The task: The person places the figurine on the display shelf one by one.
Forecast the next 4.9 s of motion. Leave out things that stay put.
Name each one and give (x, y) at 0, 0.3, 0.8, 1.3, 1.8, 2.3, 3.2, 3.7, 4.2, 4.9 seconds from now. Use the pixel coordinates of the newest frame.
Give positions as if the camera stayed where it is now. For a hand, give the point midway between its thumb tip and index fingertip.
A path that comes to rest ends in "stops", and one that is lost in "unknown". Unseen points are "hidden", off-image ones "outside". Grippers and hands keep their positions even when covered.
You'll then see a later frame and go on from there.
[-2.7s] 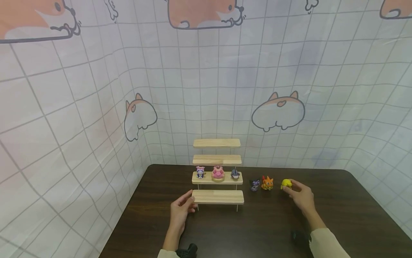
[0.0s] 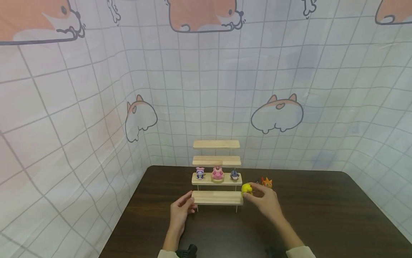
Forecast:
yellow figurine: (247, 189) (240, 191) (229, 192) (220, 192) (211, 191) (206, 191) (203, 191) stops
right hand: (243, 186) (237, 187) (226, 189) (217, 188) (208, 188) (204, 188) (202, 188) (200, 188) (200, 188) (209, 194)

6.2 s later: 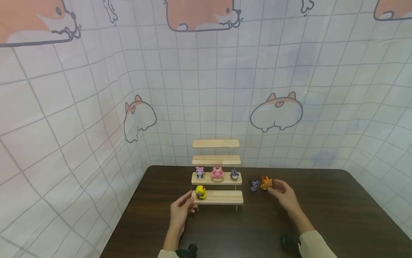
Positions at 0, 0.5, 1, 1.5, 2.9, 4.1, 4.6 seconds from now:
orange spiky figurine: (267, 183) (267, 183) (266, 183) (266, 183) (268, 184) (262, 188) (253, 191)
right hand: (268, 182) (264, 180) (264, 181) (264, 180) (266, 181) (261, 185) (251, 189)

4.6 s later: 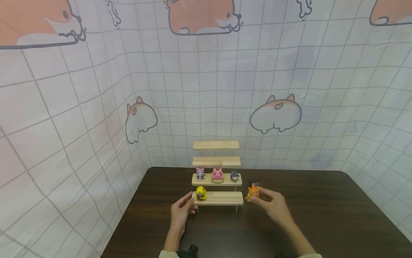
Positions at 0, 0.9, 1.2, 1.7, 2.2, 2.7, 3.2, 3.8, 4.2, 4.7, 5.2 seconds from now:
orange spiky figurine: (253, 191) (233, 196) (228, 197) (220, 195) stops
right hand: (251, 190) (230, 195) (226, 195) (218, 193) (216, 191) (216, 190) (216, 190) (216, 190) (216, 190) (225, 193) (253, 187)

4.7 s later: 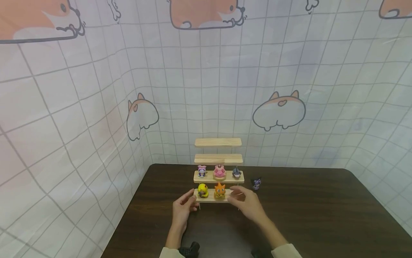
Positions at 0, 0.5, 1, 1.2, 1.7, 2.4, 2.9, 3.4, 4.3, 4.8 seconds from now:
right hand: (227, 191) (256, 185) (261, 182) (259, 181) (256, 179) (253, 179) stops

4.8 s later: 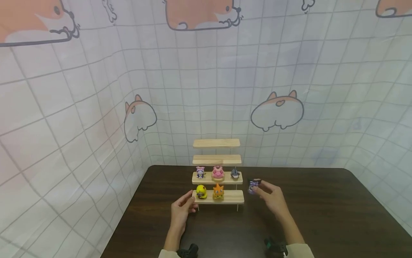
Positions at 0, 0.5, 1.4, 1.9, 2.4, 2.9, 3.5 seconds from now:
black and purple figurine: (254, 186) (252, 187) (241, 192) (239, 192) stops
right hand: (252, 182) (249, 183) (238, 187) stops

